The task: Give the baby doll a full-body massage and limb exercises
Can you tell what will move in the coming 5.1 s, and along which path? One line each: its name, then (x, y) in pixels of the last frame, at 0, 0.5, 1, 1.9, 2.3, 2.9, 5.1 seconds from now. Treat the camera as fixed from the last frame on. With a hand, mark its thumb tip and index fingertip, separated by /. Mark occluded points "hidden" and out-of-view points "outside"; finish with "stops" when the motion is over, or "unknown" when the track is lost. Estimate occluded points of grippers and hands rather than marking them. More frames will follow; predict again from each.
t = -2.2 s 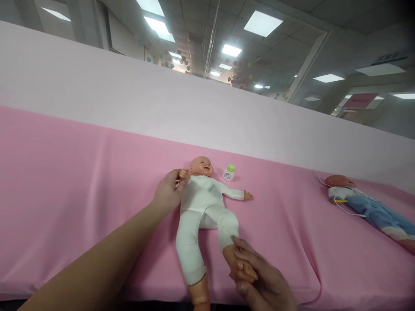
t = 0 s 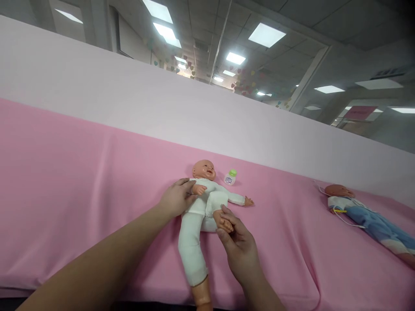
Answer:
left hand: (196, 194)/(196, 182) (173, 172)/(173, 177) (193, 187)/(192, 182) (177, 176)/(175, 178) (173, 174)/(172, 178) (197, 197)/(199, 190) (213, 187)/(204, 179)
right hand: (220, 230)/(220, 216) (239, 310)/(237, 281) (239, 283)/(238, 259) (237, 284)/(237, 256) outside/(230, 283) (225, 235)/(225, 216) (245, 216)/(237, 218)

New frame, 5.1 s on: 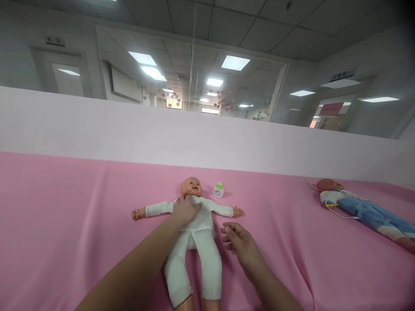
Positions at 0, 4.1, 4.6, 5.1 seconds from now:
baby doll in white outfit: (196, 225) (185, 225) (188, 224) (189, 224)
right hand: (226, 227)/(223, 230) (210, 212)/(210, 209) (210, 214)/(213, 216) (209, 215)/(214, 217)

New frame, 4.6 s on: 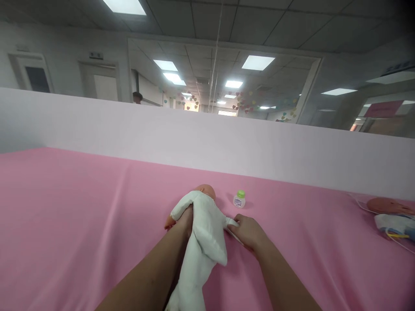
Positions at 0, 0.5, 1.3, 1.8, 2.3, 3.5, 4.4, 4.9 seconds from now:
right hand: (232, 226)/(235, 228) (230, 226)/(235, 230) (221, 266)/(220, 271) (202, 289)/(188, 284) (195, 282)/(205, 295) (216, 254)/(216, 260) (208, 273)/(203, 242) (206, 259)/(206, 227)

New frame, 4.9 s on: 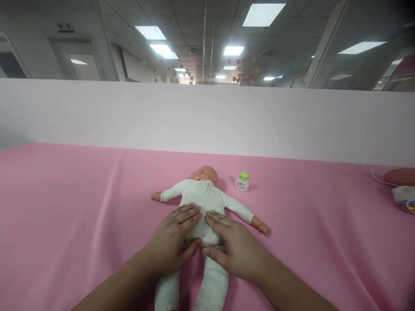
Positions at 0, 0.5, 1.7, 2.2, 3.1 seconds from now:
baby doll in white outfit: (203, 218) (202, 217) (204, 233) stops
left hand: (194, 239)/(204, 218) (199, 214)/(201, 217) unknown
right hand: (204, 253)/(203, 217) (203, 236)/(208, 204) (207, 226)/(205, 212) (207, 222)/(209, 206) (205, 224)/(215, 197)

